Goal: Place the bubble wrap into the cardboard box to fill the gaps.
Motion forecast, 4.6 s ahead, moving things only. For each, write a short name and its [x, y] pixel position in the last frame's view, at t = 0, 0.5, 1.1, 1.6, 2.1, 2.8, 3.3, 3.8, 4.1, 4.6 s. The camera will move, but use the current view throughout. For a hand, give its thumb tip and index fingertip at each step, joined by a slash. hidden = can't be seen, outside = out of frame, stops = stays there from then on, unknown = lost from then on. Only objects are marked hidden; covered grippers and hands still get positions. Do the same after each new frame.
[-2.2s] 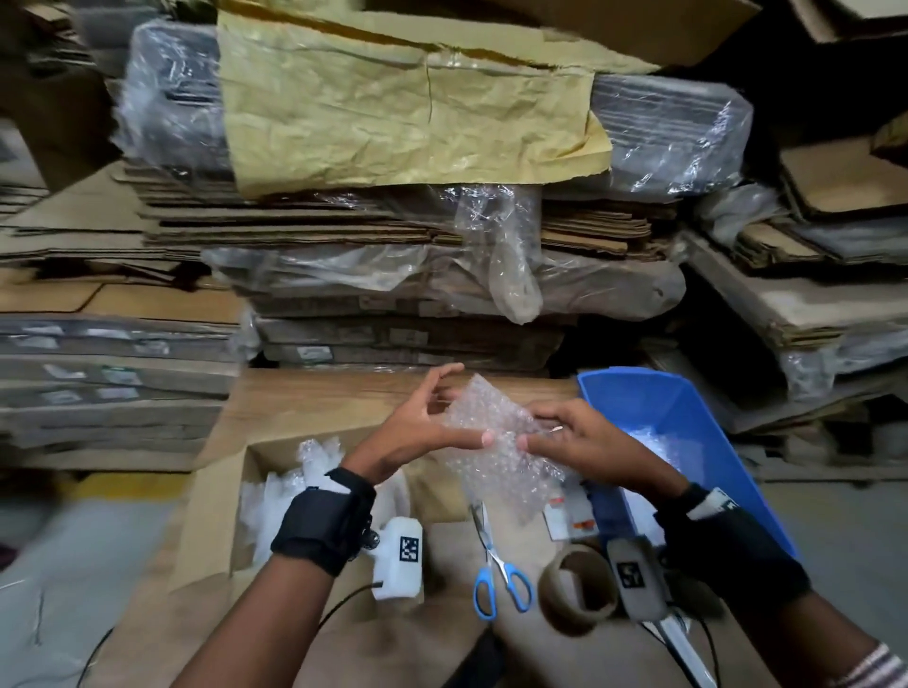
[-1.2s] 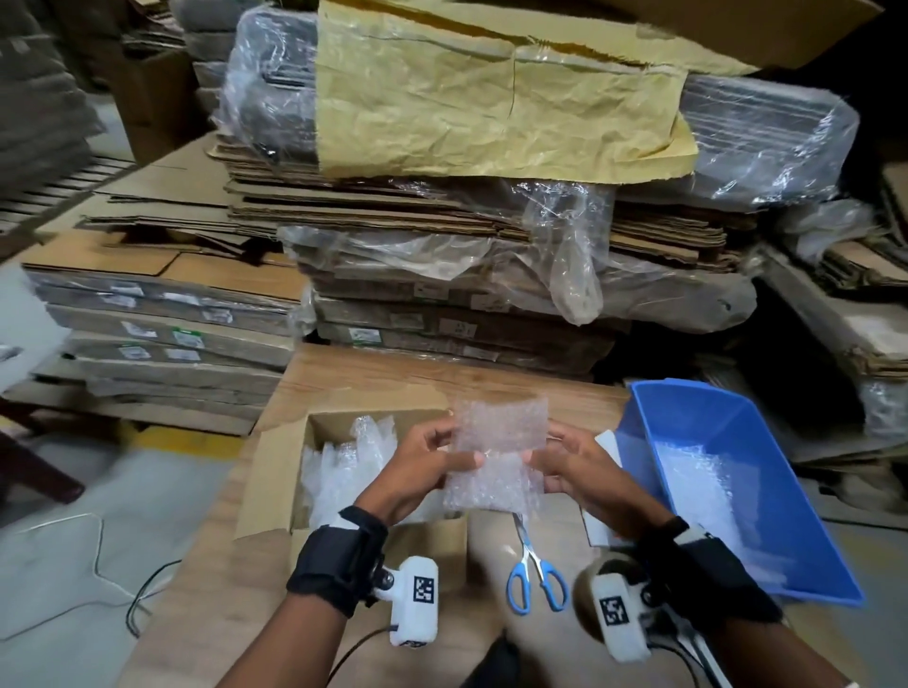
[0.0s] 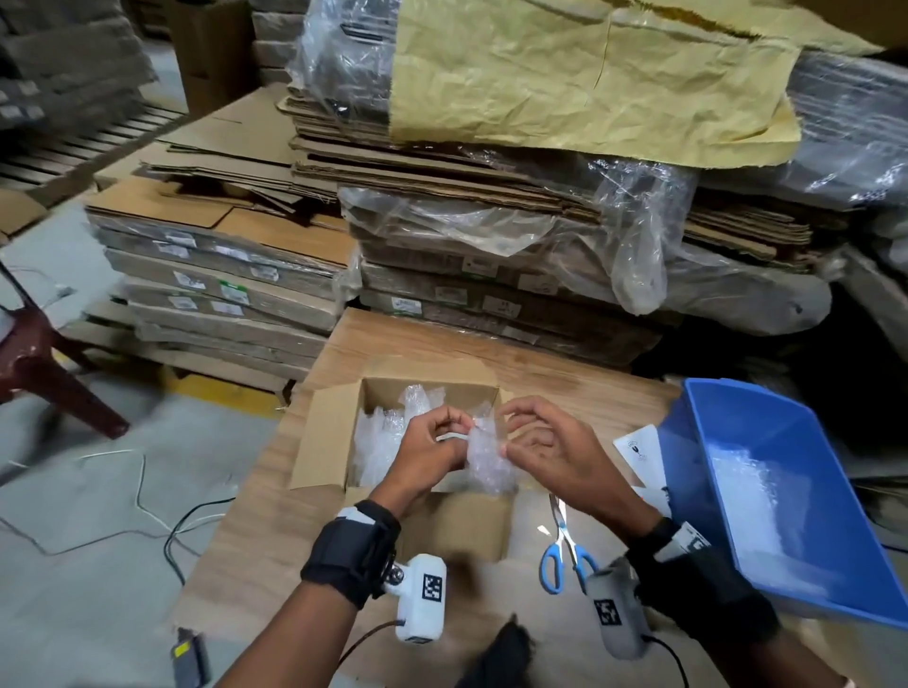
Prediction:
small bubble wrap piece: [487, 451] [512, 414] [473, 448] [478, 464] [498, 456] [482, 451] stops
bubble wrap piece: hidden hidden hidden hidden hidden [746, 513] [744, 514] [799, 503] [854, 501] [828, 458]
left hand: [475, 450]/[475, 434] [469, 451]/[472, 418] [467, 458]/[462, 431] [458, 456]/[458, 453] [517, 433]/[516, 408] [746, 482]/[742, 466] [728, 489]/[735, 484] [791, 481]/[760, 393] [835, 471]/[816, 440] [815, 473]/[782, 415]
right hand: [499, 448]/[497, 415] [513, 416]/[509, 394] [478, 441]/[476, 429] [473, 448]/[473, 430] [572, 432]/[591, 427] [750, 509]/[758, 490] [735, 527]/[728, 508] [815, 461]/[846, 464] [850, 439]/[848, 444] [844, 426]/[832, 403]

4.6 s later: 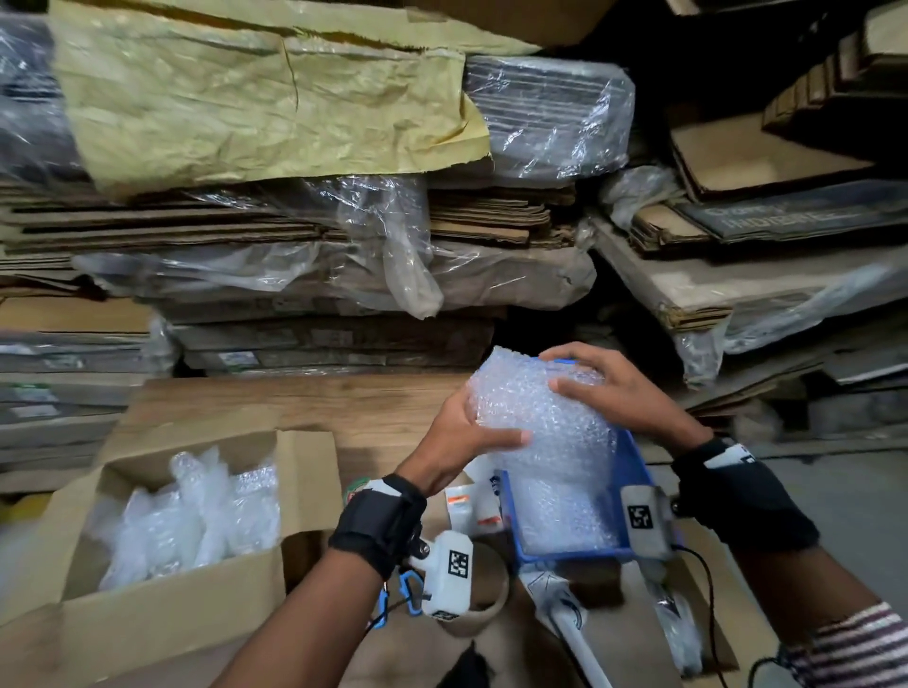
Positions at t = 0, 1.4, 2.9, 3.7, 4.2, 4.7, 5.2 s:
bubble wrap piece: [543, 418] [407, 442] [177, 443] [149, 492] [153, 489] [153, 484] [146, 489]
left hand: [528, 437]/[510, 387] [395, 403]/[400, 386] [153, 512]/[135, 467] [141, 561]/[143, 528] [174, 535]/[162, 503] [172, 505]/[167, 490] [330, 455]/[335, 445]
right hand: [551, 384]/[541, 365] [413, 468]/[411, 426] [151, 452]/[161, 396] [152, 473]/[139, 483] [157, 473]/[144, 474] [187, 452]/[159, 458] [398, 425]/[388, 422]

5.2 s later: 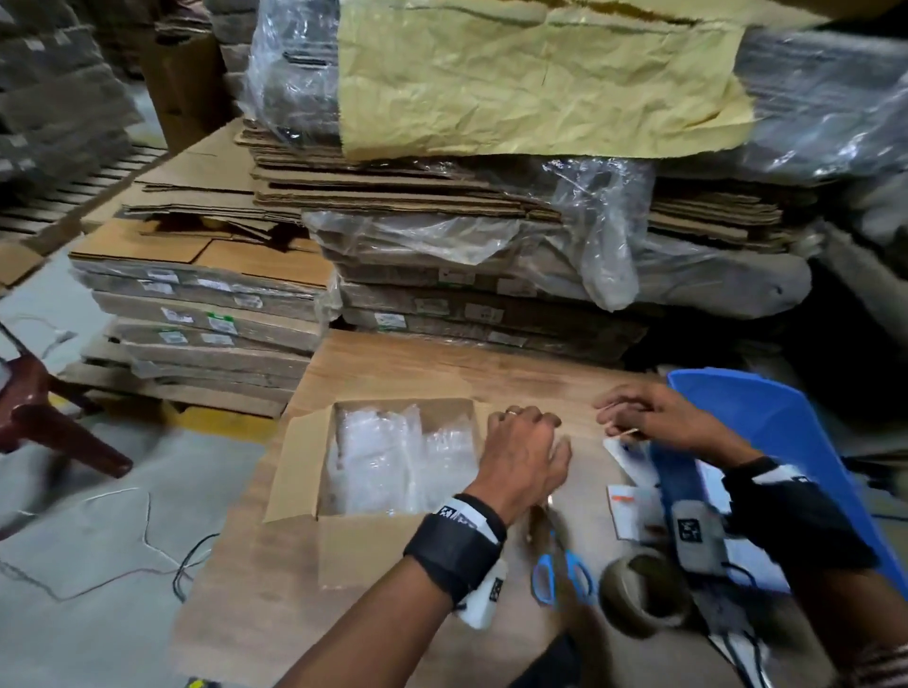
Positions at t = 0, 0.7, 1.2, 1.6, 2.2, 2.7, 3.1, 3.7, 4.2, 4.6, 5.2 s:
bubble wrap piece: hidden [741, 507] [738, 500] [744, 501] [827, 482] [864, 454] [768, 466] [711, 467] [681, 451] [633, 456] [553, 427]
left hand: [568, 440]/[554, 428] [723, 498]/[726, 474] [705, 481]/[718, 472] [712, 492]/[731, 492] [777, 483]/[771, 393] [797, 474]/[789, 458] [724, 436]/[735, 431] [701, 414]/[724, 432] [657, 435]/[669, 423] [620, 405]/[624, 421] [537, 417]/[547, 418]
right hand: [613, 420]/[600, 415] [743, 524]/[740, 500] [714, 504]/[715, 511] [703, 500]/[712, 509] [843, 461]/[878, 461] [884, 422]/[883, 412] [822, 504]/[826, 486] [740, 462]/[750, 455] [709, 442]/[696, 455] [637, 458]/[645, 421] [550, 418]/[547, 398]

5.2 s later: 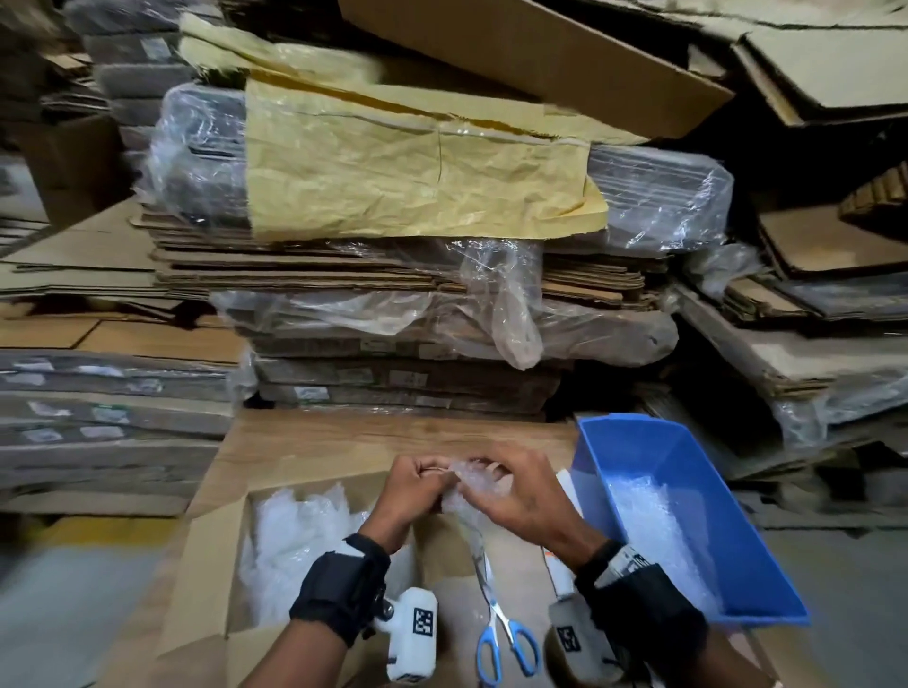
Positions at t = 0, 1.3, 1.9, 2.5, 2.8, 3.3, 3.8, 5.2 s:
bubble wrap piece: [471, 491] [356, 517] [378, 517] [377, 508] stops
large bubble wrap sheet: [660, 536] [660, 536] [660, 536] [660, 536] [642, 543] [633, 544] [641, 540] [692, 541]
left hand: [456, 483]/[466, 482] [347, 539]/[362, 501] [366, 536]/[376, 482] [599, 522]/[606, 498] [634, 528]/[640, 505] [624, 523]/[635, 507] [628, 522]/[635, 508] [675, 509]/[659, 486]
right hand: [466, 482]/[461, 463] [383, 504]/[362, 511] [439, 482]/[422, 491] [653, 494]/[660, 514] [643, 524]/[661, 510] [630, 529]/[659, 492] [648, 537]/[653, 511] [703, 524]/[697, 494]

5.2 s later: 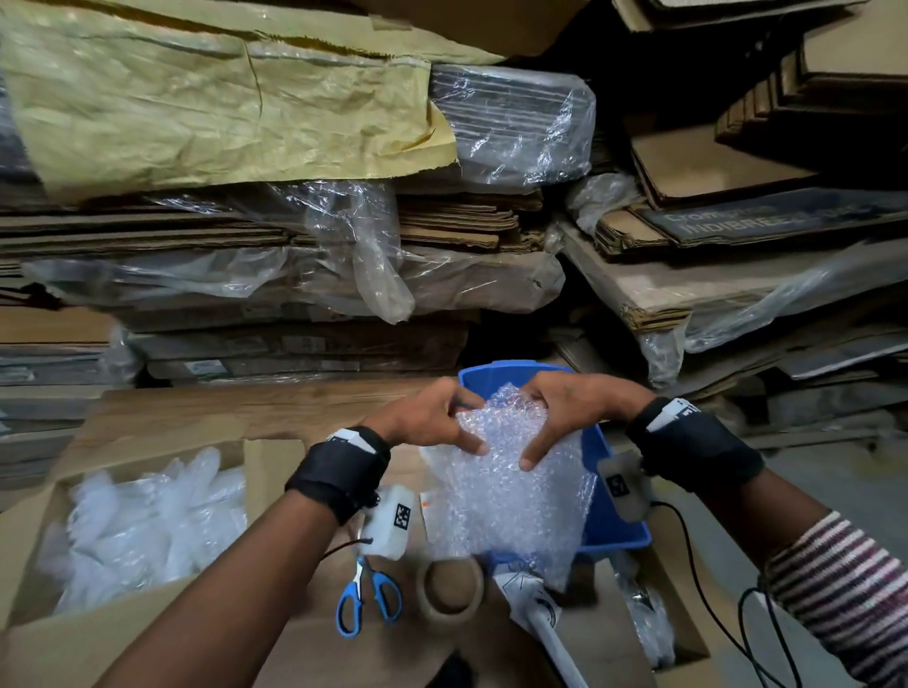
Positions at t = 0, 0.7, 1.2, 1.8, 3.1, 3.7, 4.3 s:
large bubble wrap sheet: [508, 482] [288, 469] [156, 519] [178, 518] [143, 526] [127, 519] [146, 521]
left hand: [496, 452]/[491, 430] [219, 463]/[218, 445] [113, 495]/[114, 439] [69, 582]/[90, 510] [34, 528]/[58, 479] [93, 551]/[103, 497] [131, 533]/[121, 520]
right hand: [518, 465]/[523, 435] [322, 433]/[332, 409] [207, 479]/[220, 455] [245, 522]/[287, 436] [206, 468]/[215, 423] [150, 527]/[183, 460] [143, 533]/[199, 467]

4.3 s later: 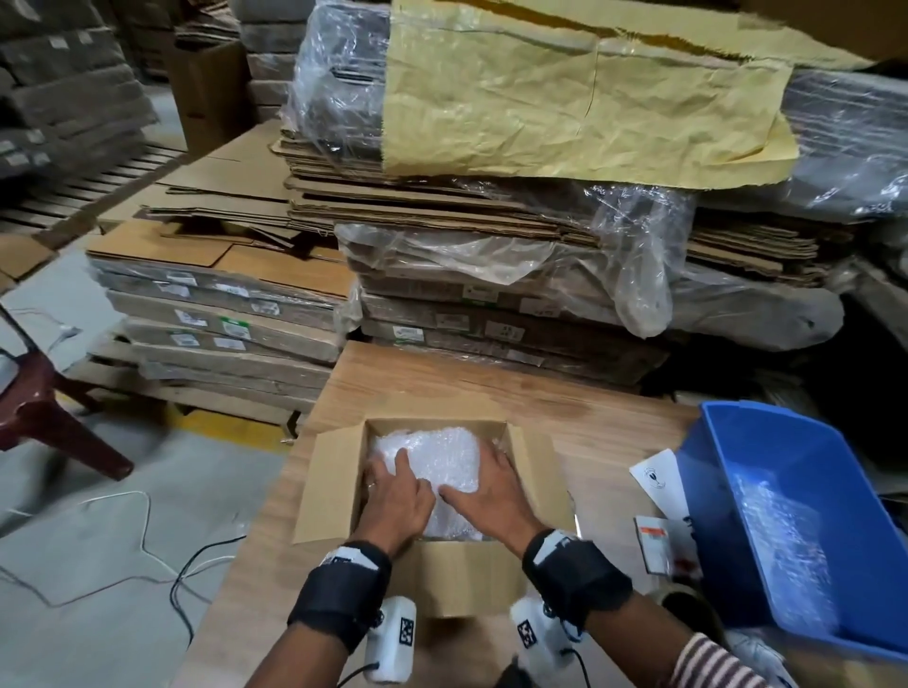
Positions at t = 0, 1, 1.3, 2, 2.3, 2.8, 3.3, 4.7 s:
thin bubble wrap sheet: [785, 550] [785, 550] [785, 550] [785, 550] [785, 550] [785, 550] [785, 550] [867, 521]
left hand: [426, 484]/[402, 466] [445, 496]/[449, 450] [433, 505]/[460, 453] [439, 503]/[442, 450] [442, 497]/[445, 451] [608, 483]/[602, 448] [786, 535]/[772, 499] [783, 504]/[796, 496]
right hand: [440, 487]/[472, 439] [452, 487]/[474, 447] [467, 486]/[487, 448] [458, 506]/[479, 454] [466, 503]/[488, 449] [642, 500]/[636, 482] [803, 552]/[788, 534] [898, 441]/outside

